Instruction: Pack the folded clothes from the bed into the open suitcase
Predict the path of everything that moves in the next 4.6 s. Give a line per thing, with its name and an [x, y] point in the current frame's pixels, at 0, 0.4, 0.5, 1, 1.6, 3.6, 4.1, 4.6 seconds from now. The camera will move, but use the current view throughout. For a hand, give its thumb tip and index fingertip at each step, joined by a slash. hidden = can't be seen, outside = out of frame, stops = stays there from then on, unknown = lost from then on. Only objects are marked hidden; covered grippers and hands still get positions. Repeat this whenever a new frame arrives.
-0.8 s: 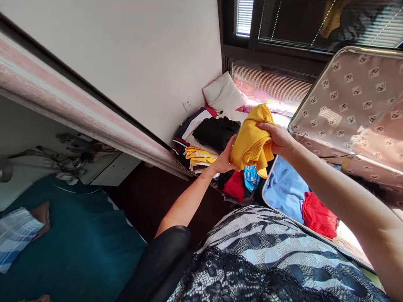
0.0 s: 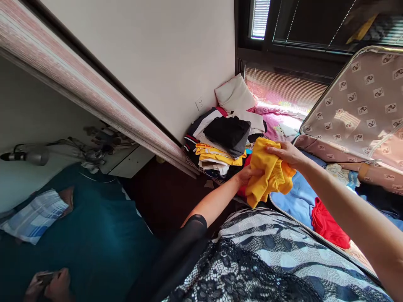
yellow shorts: [269, 170] [259, 166] [261, 165] [256, 164] [251, 163] outside outside outside
left hand: [266, 173]/[268, 169] [260, 164]/[262, 162] [258, 160]/[263, 159] [238, 155]/[259, 152] [239, 154]/[252, 155] [340, 193]/[342, 192] outside [361, 215]/[363, 207]
right hand: [262, 149]/[265, 150] [262, 161]/[272, 156] [260, 161]/[273, 152] [263, 159]/[263, 154] [255, 155]/[260, 154] outside/[373, 194] outside [397, 216]/[398, 207]

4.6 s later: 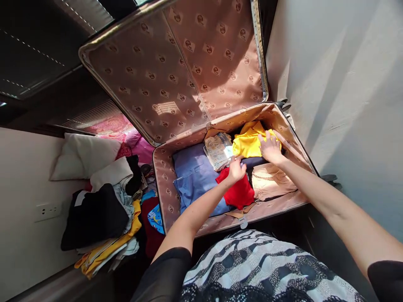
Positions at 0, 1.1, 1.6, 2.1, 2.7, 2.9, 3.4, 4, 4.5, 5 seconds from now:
yellow shorts: [252, 141] [262, 154] [255, 129] [253, 143] [256, 142] [257, 140] [255, 139] [239, 162] stops
black garment: [93, 217] [93, 217] [93, 217] [93, 217] [93, 217] [93, 217] [93, 217] [93, 217] [89, 217] [49, 256]
left hand: [246, 164]/[245, 155] [233, 158]/[238, 157] [237, 151]/[241, 150] [253, 168]/[252, 161] [244, 135]/[244, 127] [254, 145]/[253, 132] [256, 156]/[254, 145] [144, 216]/[140, 208] [91, 225]/[87, 220] [21, 299]/[25, 277]
right hand: [259, 144]/[257, 135] [287, 150]/[283, 153] [281, 135]/[278, 136] [273, 154]/[273, 154] [270, 153]/[265, 147] [260, 156]/[257, 147] [259, 151]/[262, 141] unknown

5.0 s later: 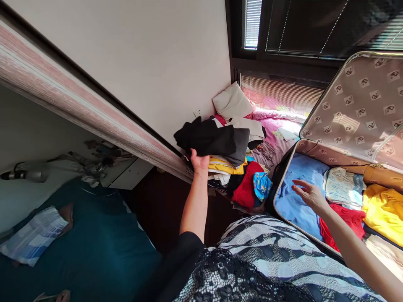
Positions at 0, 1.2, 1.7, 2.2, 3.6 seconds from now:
black garment: [205, 137] [163, 162] [203, 144] [220, 149] [220, 159]
dark gray garment: [239, 146] [252, 124] outside [353, 196] [300, 206]
left hand: [191, 144]/[197, 136] [145, 167]/[151, 156] [194, 144]/[201, 135] [211, 147]/[218, 140] [210, 158]/[217, 149]
right hand: [290, 186]/[290, 184] [264, 117]/[263, 114] outside [359, 210]/[359, 206] [321, 228]/[321, 212]

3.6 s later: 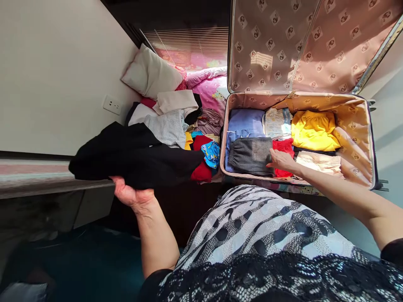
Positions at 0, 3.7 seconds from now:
black garment: [135, 157] [241, 146]
left hand: [107, 165]/[119, 150] [230, 152]/[233, 150]

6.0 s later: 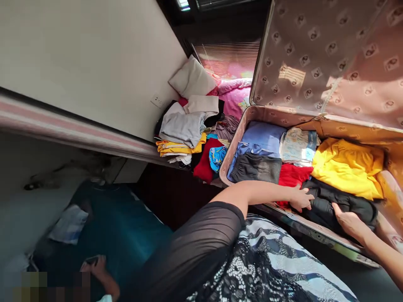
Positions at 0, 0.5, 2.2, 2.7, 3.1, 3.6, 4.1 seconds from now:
black garment: [339, 207] [326, 208] stops
light gray garment: [183, 127] [183, 127] [180, 124] [169, 129] [229, 143] [311, 163] [347, 163]
left hand: [302, 206]/[312, 202] [205, 143]/[199, 131] [164, 120]/[163, 119] [142, 131]/[144, 129] unknown

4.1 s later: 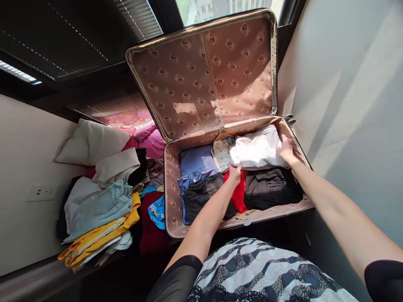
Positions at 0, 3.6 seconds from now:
light gray garment: [258, 149] [229, 171]

